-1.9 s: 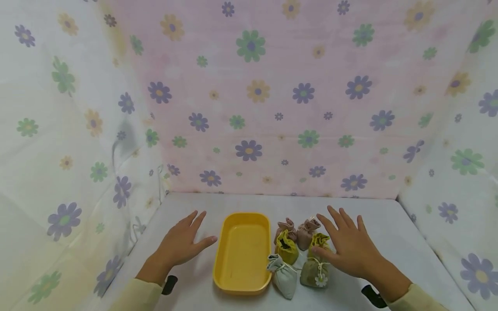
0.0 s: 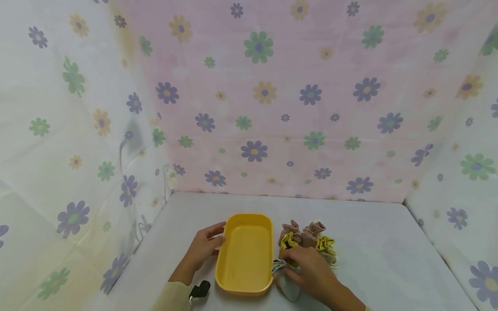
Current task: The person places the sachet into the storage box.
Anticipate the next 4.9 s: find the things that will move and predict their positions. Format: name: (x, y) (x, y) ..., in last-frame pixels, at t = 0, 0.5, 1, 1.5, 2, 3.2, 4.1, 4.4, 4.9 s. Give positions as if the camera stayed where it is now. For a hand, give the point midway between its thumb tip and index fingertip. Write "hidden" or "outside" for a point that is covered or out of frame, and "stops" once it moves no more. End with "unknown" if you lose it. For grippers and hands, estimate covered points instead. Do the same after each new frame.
pale grey drawstring sachet: (288, 283) (289, 282) (285, 274) (280, 264) (268, 253) (245, 235) (239, 231) stops
right hand: (275, 265) (280, 265) (282, 258) (278, 248) (266, 237) (241, 220) (237, 218) stops

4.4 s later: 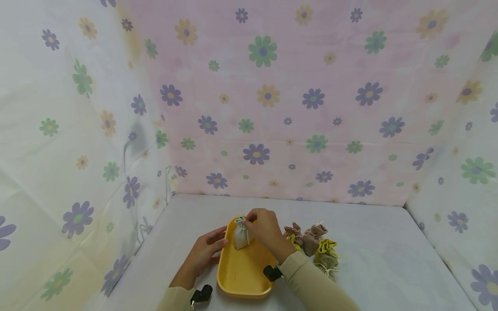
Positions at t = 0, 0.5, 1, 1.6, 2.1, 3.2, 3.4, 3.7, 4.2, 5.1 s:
olive burlap sachet with flower: (327, 262) (327, 262) (327, 262) (327, 262) (327, 262) (327, 262) (327, 262) (327, 262) (324, 279) (324, 281)
right hand: (238, 223) (238, 222) (244, 223) (260, 231) (275, 238) (304, 253) (308, 255) (312, 257) (319, 261) (322, 260)

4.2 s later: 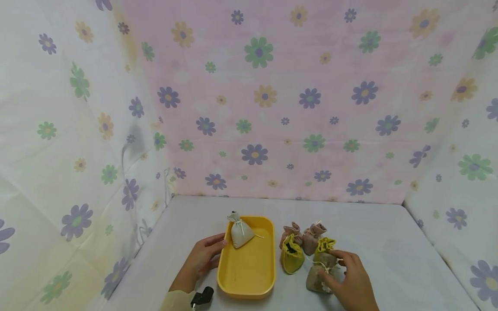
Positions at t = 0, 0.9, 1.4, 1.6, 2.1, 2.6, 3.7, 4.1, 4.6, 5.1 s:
olive burlap sachet with flower: (320, 275) (320, 277) (313, 275) (310, 274) (305, 267) (297, 263) (280, 248) (278, 243) (273, 238) (268, 234)
right hand: (319, 260) (321, 259) (318, 260) (316, 258) (311, 253) (301, 247) (280, 231) (276, 226) (270, 220) (263, 217)

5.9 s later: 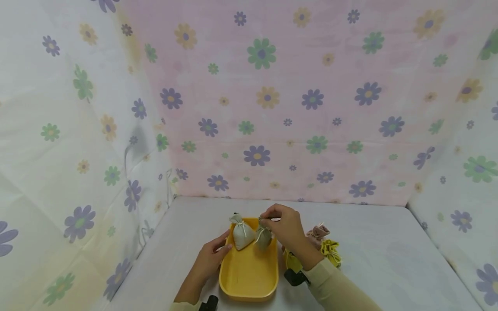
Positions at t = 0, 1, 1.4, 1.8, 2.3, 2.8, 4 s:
right hand: (256, 219) (257, 221) (257, 220) (257, 220) (262, 222) (268, 226) (282, 243)

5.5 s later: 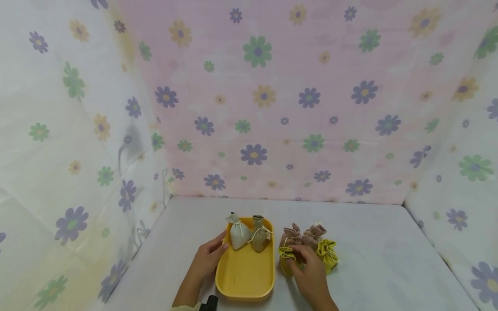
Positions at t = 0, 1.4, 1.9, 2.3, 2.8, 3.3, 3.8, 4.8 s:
mustard yellow drawstring sachet: (288, 261) (285, 261) (284, 259) (285, 258) (284, 253) (281, 248) (272, 248) (256, 247)
right hand: (283, 253) (285, 251) (284, 248) (284, 245) (283, 242) (280, 237) (272, 236) (253, 235)

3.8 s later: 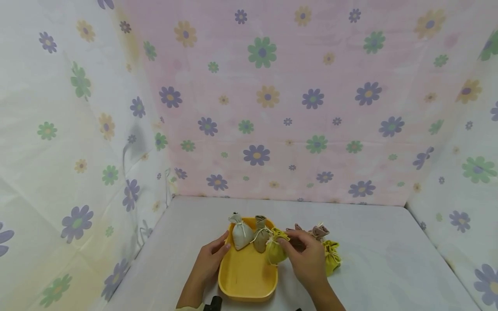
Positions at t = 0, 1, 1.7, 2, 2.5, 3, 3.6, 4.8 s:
mustard yellow drawstring sachet: (275, 248) (259, 247) (251, 248) (248, 247) (245, 247) (241, 250) (238, 252) (237, 253)
right hand: (275, 236) (256, 235) (248, 236) (245, 236) (241, 237) (238, 238) (234, 239) (234, 241)

